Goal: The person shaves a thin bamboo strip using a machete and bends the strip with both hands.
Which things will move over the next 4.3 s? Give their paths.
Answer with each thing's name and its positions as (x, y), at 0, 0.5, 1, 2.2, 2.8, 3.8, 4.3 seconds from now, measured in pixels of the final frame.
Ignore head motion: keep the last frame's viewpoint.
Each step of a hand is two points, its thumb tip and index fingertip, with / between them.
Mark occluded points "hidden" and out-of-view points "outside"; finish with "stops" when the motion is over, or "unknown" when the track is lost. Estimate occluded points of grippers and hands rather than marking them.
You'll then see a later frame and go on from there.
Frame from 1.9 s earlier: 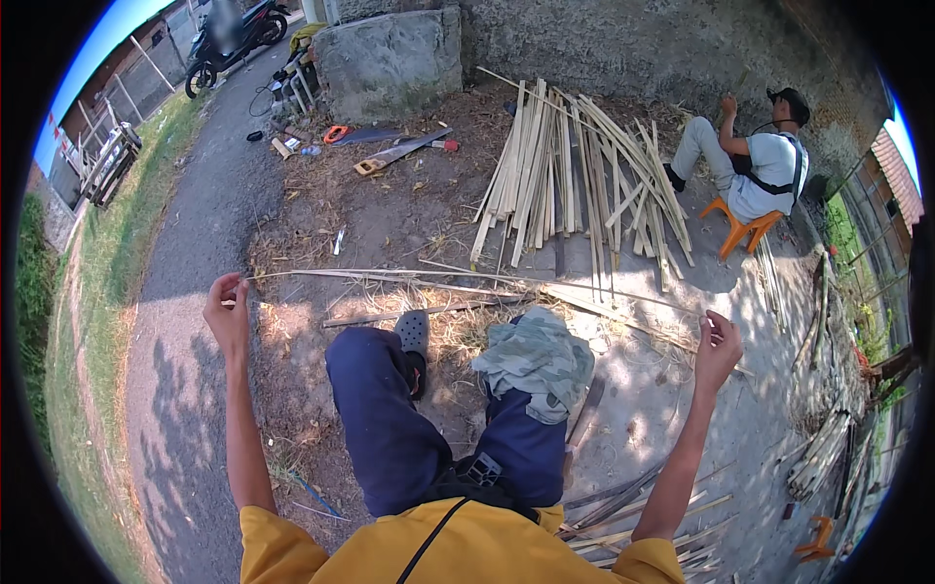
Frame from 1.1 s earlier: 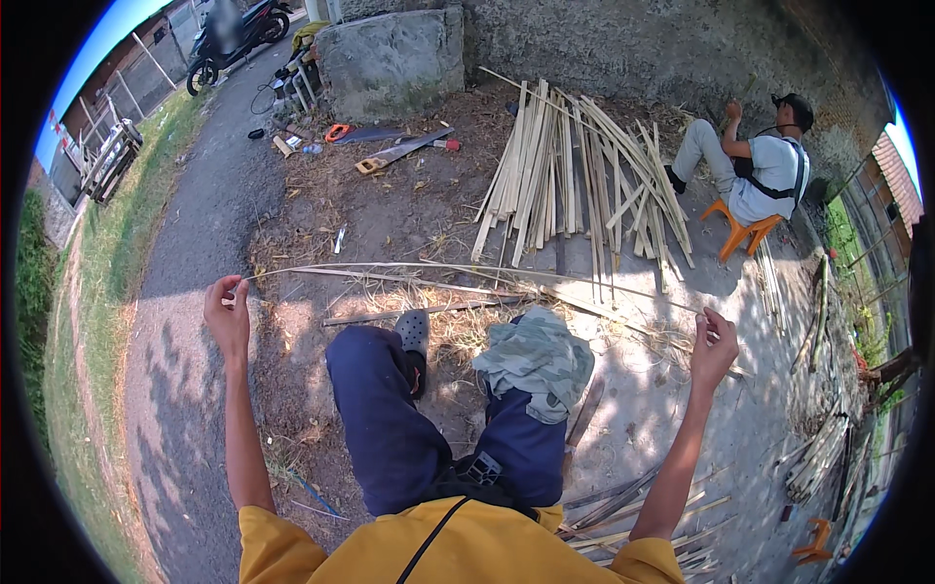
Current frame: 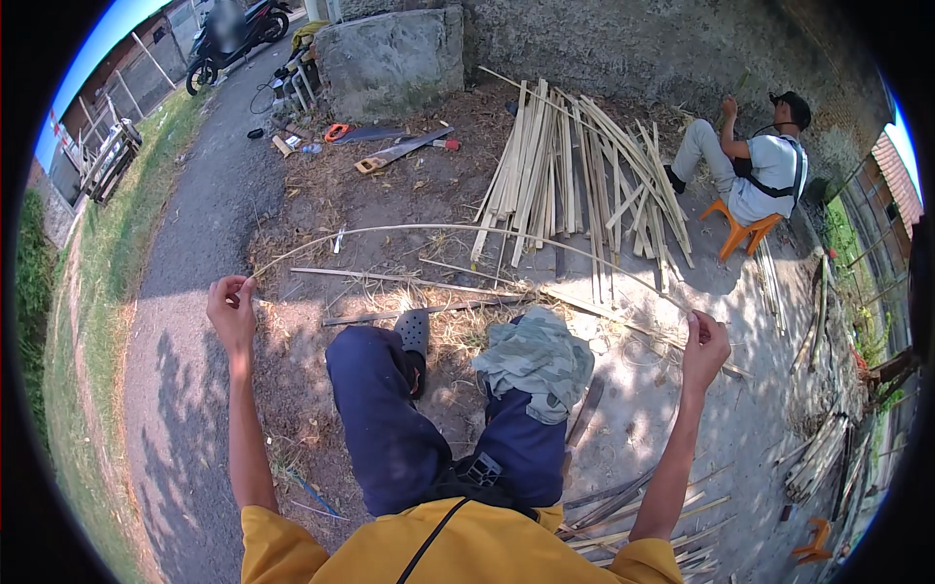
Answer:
thin bamboo strip: (475, 228) (462, 304) (421, 375) (481, 394) (468, 411) (500, 386) (488, 408)
machete: (584, 416) (584, 416) (584, 416) (584, 429) (587, 425) (552, 322) (490, 347)
left hand: (247, 276)/(243, 279) (218, 294)/(212, 289) (455, 395)/(428, 332) (497, 384)/(501, 383) (483, 414)/(472, 401) (508, 379)/(504, 387) (491, 413)/(484, 403)
right hand: (694, 312)/(696, 308) (695, 317)/(695, 319) (626, 310)/(625, 307) (554, 463)/(575, 465) (568, 446)/(572, 455) (566, 399)/(572, 400) (525, 401)/(544, 397)

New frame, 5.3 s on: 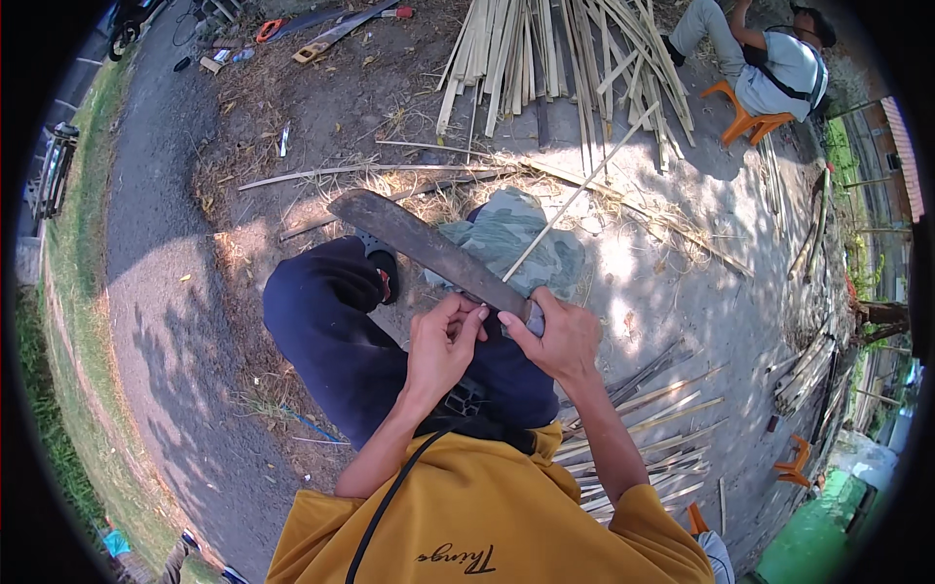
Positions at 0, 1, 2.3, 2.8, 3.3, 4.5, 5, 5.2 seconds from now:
thin bamboo strip: (475, 312) (473, 317) (457, 342) (453, 344) (451, 347) (401, 383) (431, 369) (443, 350)
machete: (446, 260) (436, 268) (453, 251) (450, 248) (448, 248) (458, 240) (465, 235) (456, 248)
left hand: (480, 308)/(480, 312) (479, 312)/(478, 318) (440, 357)/(435, 366) (441, 356)/(435, 367) (435, 362)/(429, 368) (368, 416)/(361, 419) (461, 348)/(458, 338) (478, 319)/(480, 321)

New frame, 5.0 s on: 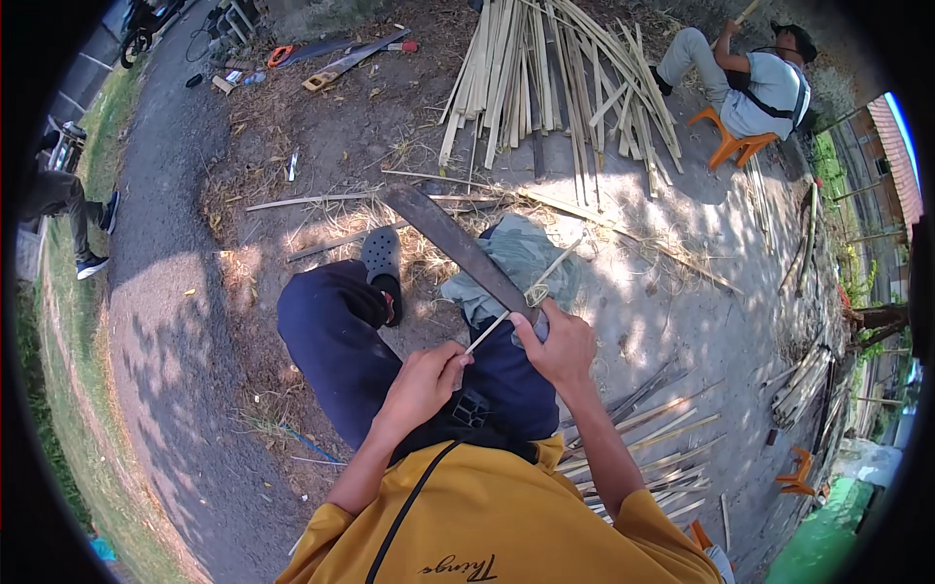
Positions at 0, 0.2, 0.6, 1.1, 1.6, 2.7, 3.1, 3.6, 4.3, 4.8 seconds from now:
thin bamboo strip: (438, 380) (450, 362) (453, 361) (457, 355) (448, 362) (411, 401) (403, 409) (415, 400) (400, 414) (374, 433)
machete: (470, 255) (462, 268) (465, 261) (463, 264) (455, 267) (467, 255) (476, 251) (476, 255) (484, 251) (481, 248)
left hand: (467, 359)/(464, 351) (483, 332)/(485, 335) (477, 340)/(479, 334) (486, 326)/(488, 317) (473, 337)/(473, 328) (435, 379)/(439, 372) (426, 383)/(433, 381) (442, 372)/(447, 369) (415, 393)/(422, 393) (378, 422)/(385, 421)

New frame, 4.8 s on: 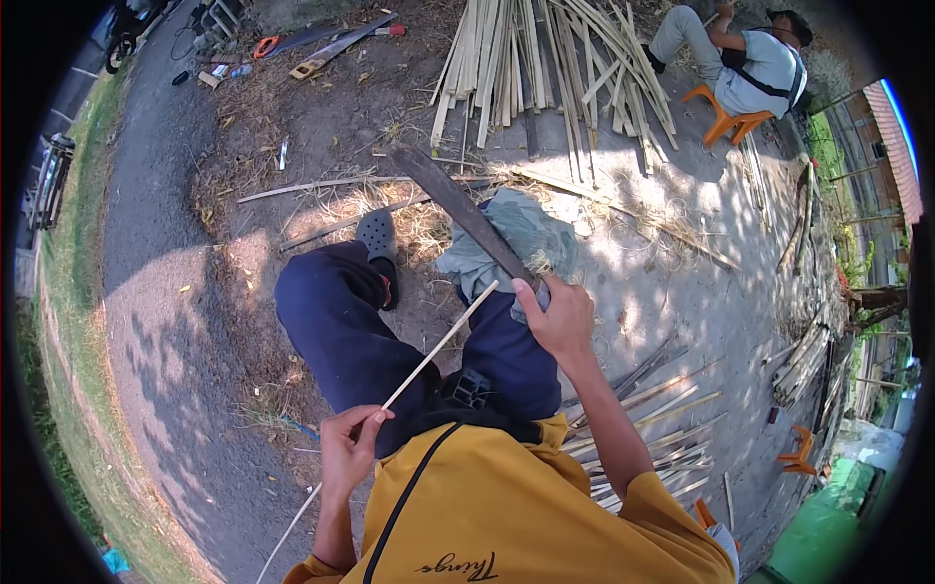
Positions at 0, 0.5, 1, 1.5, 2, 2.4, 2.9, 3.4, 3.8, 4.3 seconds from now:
thin bamboo strip: (375, 418) (348, 375) (387, 315) (376, 309) (431, 315) (452, 321) (455, 324) (474, 302) (482, 294) (467, 318)
machete: (478, 226) (560, 209) (618, 207) (606, 192) (603, 185) (486, 219) (468, 223) stops
left hand: (379, 406)/(386, 405) (343, 377)/(351, 383) (415, 283)/(419, 291) (392, 284)/(399, 290) (469, 271)/(476, 281) (496, 271)/(499, 280) (443, 322)/(446, 325) (482, 288)/(487, 301) (490, 284)/(494, 291) (477, 300)/(481, 309)
right hand: (515, 282)/(538, 287) (580, 281)/(574, 302) (553, 282)/(575, 280) (562, 283)/(574, 280) (577, 278)/(584, 283) (534, 282)/(554, 275) (518, 279)/(542, 272) (518, 288)/(540, 275) (513, 282)/(541, 272) (513, 279)/(541, 271)

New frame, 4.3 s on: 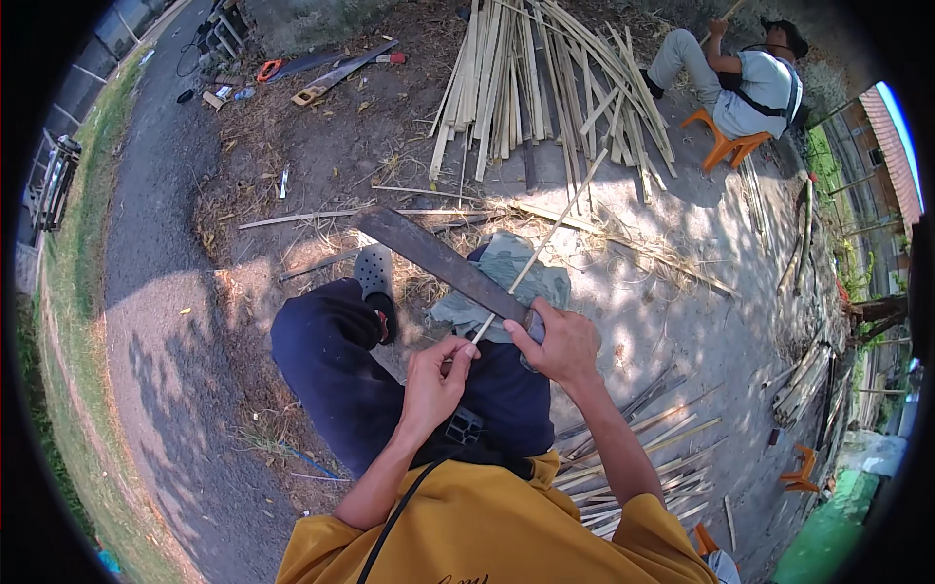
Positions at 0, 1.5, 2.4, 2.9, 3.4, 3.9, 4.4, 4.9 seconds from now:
thin bamboo strip: (460, 361) (467, 351) (461, 364) (430, 406) (400, 445) (376, 459) (427, 366) (477, 344)
machete: (457, 270) (457, 272) (458, 273) (454, 276) (464, 266) (488, 247) (542, 212) (448, 273)
left hand: (470, 343)/(475, 351) (478, 330)/(484, 346) (469, 349)/(474, 363) (433, 397)/(438, 410) (392, 450)/(398, 462) (360, 470)/(362, 480) (416, 378)/(421, 394) (483, 326)/(487, 345)
right hand: (507, 322)/(535, 313) (517, 329)/(538, 314) (506, 316)/(536, 311) (502, 318)/(530, 307) (505, 313)/(533, 304) (520, 300)/(539, 299) (564, 306)/(565, 313) (500, 322)/(532, 317)

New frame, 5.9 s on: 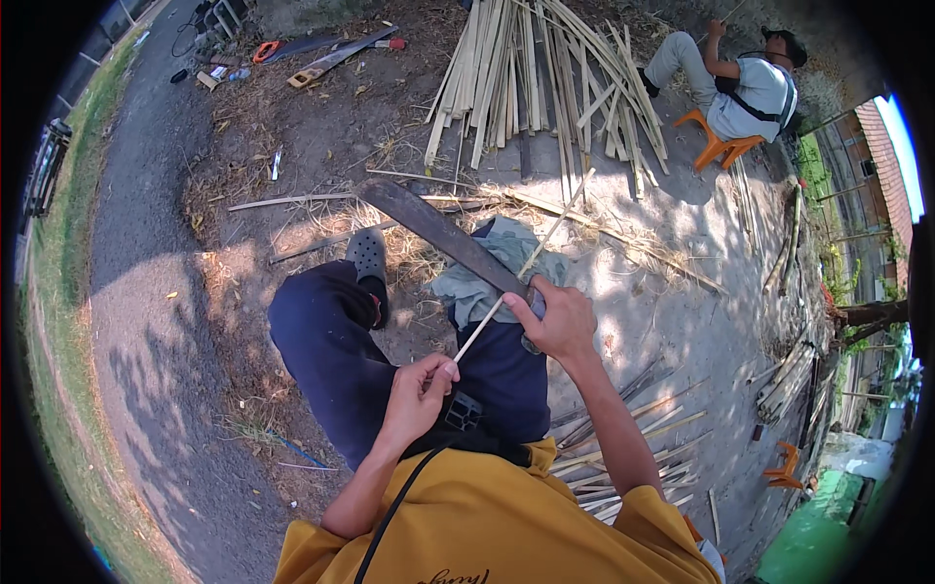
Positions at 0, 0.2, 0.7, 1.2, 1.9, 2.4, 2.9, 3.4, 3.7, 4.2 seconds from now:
thin bamboo strip: (441, 378) (412, 412) (363, 456) (383, 355) (364, 275) (392, 262) (463, 228) (444, 209) (439, 125) (456, 162)
machete: (462, 247) (468, 244) (477, 228) (620, 217) (548, 320) (553, 343) stops
left hand: (450, 362)/(452, 375) (416, 401)/(420, 417) (336, 481)/(341, 496) (358, 394)/(365, 410) (341, 283)/(339, 277) (395, 265)/(393, 254) (225, 249)/(216, 242) (199, 258)/(187, 257) (225, 251)/(217, 257) (225, 254)/(218, 255)
right hand: (505, 294)/(533, 294) (507, 292)/(535, 291) (515, 283)/(537, 284) (618, 273)/(589, 291) (544, 340)/(557, 350) (624, 262)/(632, 235) (695, 259)/(696, 254) (678, 240)/(689, 237) (670, 239)/(678, 233) (681, 245)/(686, 240)

